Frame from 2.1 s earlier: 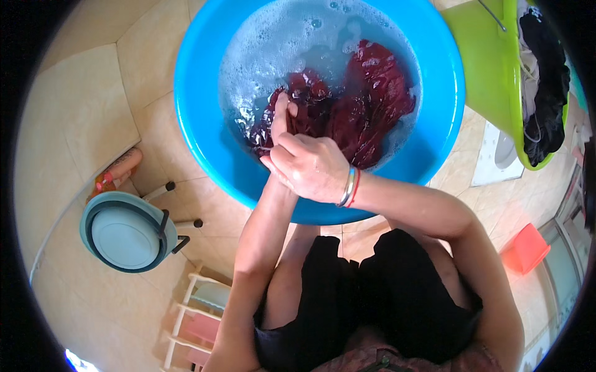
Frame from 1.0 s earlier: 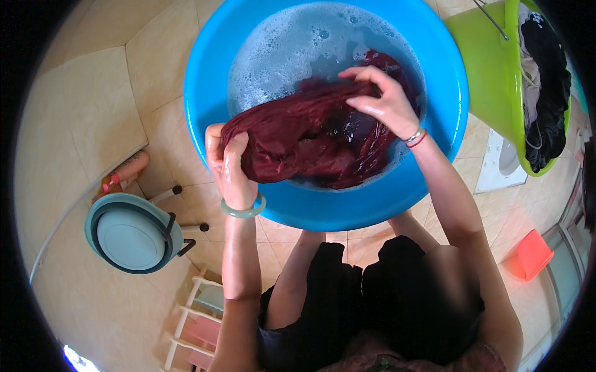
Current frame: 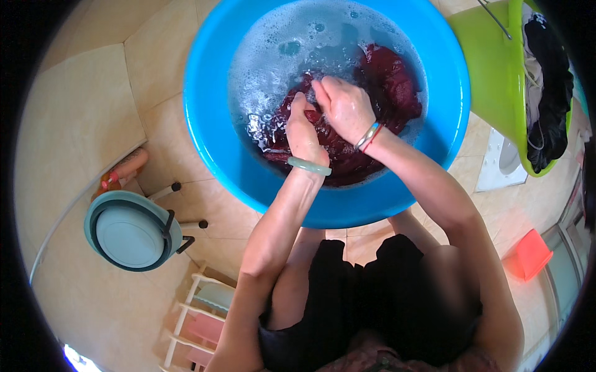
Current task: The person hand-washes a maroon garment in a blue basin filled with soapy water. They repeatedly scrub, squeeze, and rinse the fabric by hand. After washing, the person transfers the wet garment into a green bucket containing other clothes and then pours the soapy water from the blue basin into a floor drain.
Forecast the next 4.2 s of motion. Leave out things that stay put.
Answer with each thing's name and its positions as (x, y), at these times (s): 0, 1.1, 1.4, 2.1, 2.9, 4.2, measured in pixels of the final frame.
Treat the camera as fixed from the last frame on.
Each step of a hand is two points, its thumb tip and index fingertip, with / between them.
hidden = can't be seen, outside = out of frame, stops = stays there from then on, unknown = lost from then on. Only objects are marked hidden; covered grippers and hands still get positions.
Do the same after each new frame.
maroon garment: (346, 130) (333, 131) (356, 117) (357, 111) (348, 114) (348, 110)
left hand: (297, 97)/(310, 105) (275, 99)/(301, 91) (286, 103)/(302, 97) (300, 103)/(312, 99) (277, 92)/(301, 92) (301, 98)/(307, 73)
right hand: (314, 87)/(326, 94) (322, 101)/(316, 93) (284, 129)/(296, 128) (299, 106)/(312, 107) (290, 168)/(294, 152) (311, 144)/(305, 139)

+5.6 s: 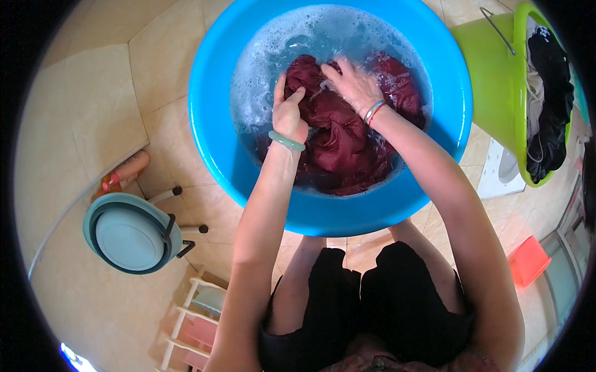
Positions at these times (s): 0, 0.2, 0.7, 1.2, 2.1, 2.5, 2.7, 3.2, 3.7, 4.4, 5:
maroon garment: (345, 128) (345, 132) (357, 119) (350, 134) (352, 119) (366, 115) (347, 128) (346, 130) (356, 113) (340, 126) (360, 113)
left hand: (301, 86)/(289, 69) (294, 79)/(300, 69) (280, 72)/(306, 83) (292, 79)/(308, 78) (276, 70)/(304, 72) (278, 80)/(295, 90) (288, 78)/(304, 81) (285, 85)/(288, 72) (268, 78)/(292, 85) (276, 88)/(280, 75) (269, 75)/(301, 84)
right hand: (333, 77)/(328, 60) (323, 79)/(325, 68) (266, 153)/(284, 148) (318, 66)/(326, 71) (265, 172)/(276, 164) (281, 108)/(290, 104) (325, 58)/(331, 67) (317, 89)/(317, 79) (260, 154)/(277, 144) (335, 78)/(337, 67) (261, 162)/(274, 149)

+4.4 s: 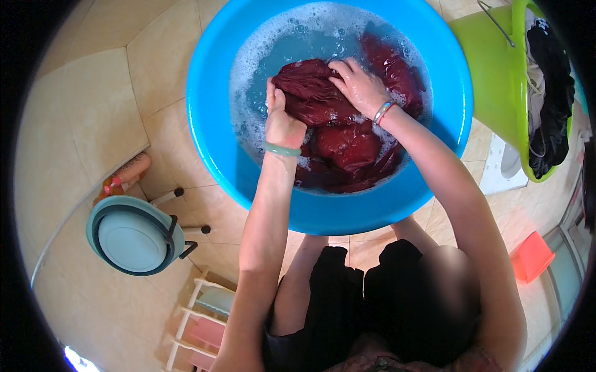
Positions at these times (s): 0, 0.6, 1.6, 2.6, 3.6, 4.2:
maroon garment: (343, 123) (362, 109) (341, 105) (346, 94) (355, 104) (353, 92)
left hand: (278, 86)/(281, 73) (269, 72)/(302, 81) (280, 65)/(279, 56) (302, 95)/(321, 89) (312, 95)/(326, 87) (311, 96)/(329, 91)
right hand: (336, 74)/(338, 64) (262, 160)/(275, 146) (343, 66)/(337, 65) (304, 125)/(315, 122) (319, 88)/(330, 95) (310, 101)/(323, 105)

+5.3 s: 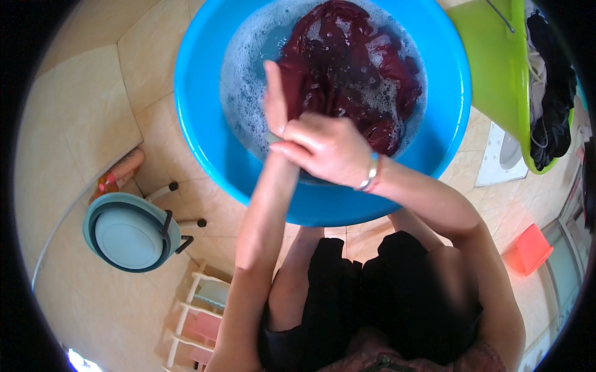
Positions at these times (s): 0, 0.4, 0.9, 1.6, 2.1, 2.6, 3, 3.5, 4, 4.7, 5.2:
maroon garment: (343, 79) (341, 81) (340, 78) (343, 83) (343, 84) (320, 93) (318, 88) (333, 98) (322, 77) (318, 74) (324, 67)
left hand: (279, 72)/(295, 65) (281, 83)/(303, 69) (281, 85)/(300, 73) (304, 93)/(318, 81) (307, 90)/(322, 82) (231, 67)/(249, 56) (253, 78)/(218, 70) (311, 95)/(285, 52) (258, 48)/(272, 48) (257, 49)/(260, 40) (301, 87)/(315, 78)
right hand: (291, 130)/(296, 120) (281, 126)/(295, 126) (280, 127)/(292, 128) (308, 69)/(321, 77) (309, 69)/(322, 75) (326, 29)/(332, 34) (352, 85)/(360, 75) (313, 74)/(310, 72) (331, 105)/(351, 109) (372, 51)/(373, 45) (293, 100)/(304, 98)

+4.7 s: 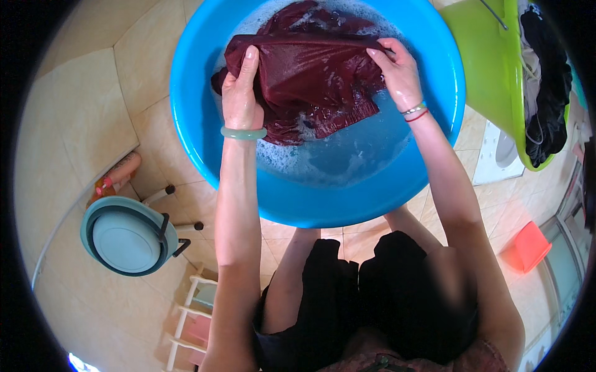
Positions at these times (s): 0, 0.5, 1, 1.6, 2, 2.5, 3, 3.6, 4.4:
maroon garment: (312, 76) (317, 70) (312, 76) (314, 85) (312, 85) (312, 85) (310, 86) (307, 87) (309, 100)
left hand: (251, 52)/(254, 43) (295, 89)/(309, 80) (285, 99)/(306, 87) (302, 99)/(316, 93) (298, 103)/(313, 95) (304, 100)/(317, 95) (308, 99)/(323, 90) (283, 91)/(308, 76) (289, 93)/(310, 83)
right hand: (365, 52)/(367, 46) (287, 103)/(298, 100) (297, 94)/(307, 101) (310, 72)/(323, 80) (311, 87)/(322, 94) (313, 77)/(323, 84) (316, 68)/(329, 80) (299, 146)/(301, 116) (325, 116)/(331, 107)

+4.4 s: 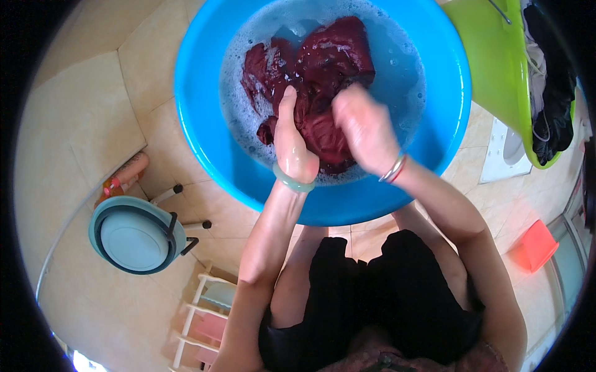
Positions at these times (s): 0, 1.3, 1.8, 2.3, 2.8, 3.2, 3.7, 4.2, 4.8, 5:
maroon garment: (315, 98) (312, 113) (316, 116) (311, 115) (311, 115) (309, 116) (313, 115) (316, 121) (322, 116) (308, 129)
left hand: (294, 91)/(316, 81) (309, 96)/(323, 89) (312, 106)/(323, 96) (304, 109)/(317, 99) (303, 107)/(316, 100) (303, 107)/(317, 99) (310, 108)/(324, 102) (280, 109)/(305, 96) (300, 158)/(307, 146) (283, 162)/(290, 141)
right hand: (331, 114)/(336, 105) (320, 82)/(333, 90) (321, 92)/(332, 95) (315, 94)/(327, 97) (313, 100)/(324, 102) (317, 89)/(328, 96) (319, 88)/(330, 94) (335, 83)/(342, 86) (360, 123)/(347, 114) (354, 124)/(348, 104)

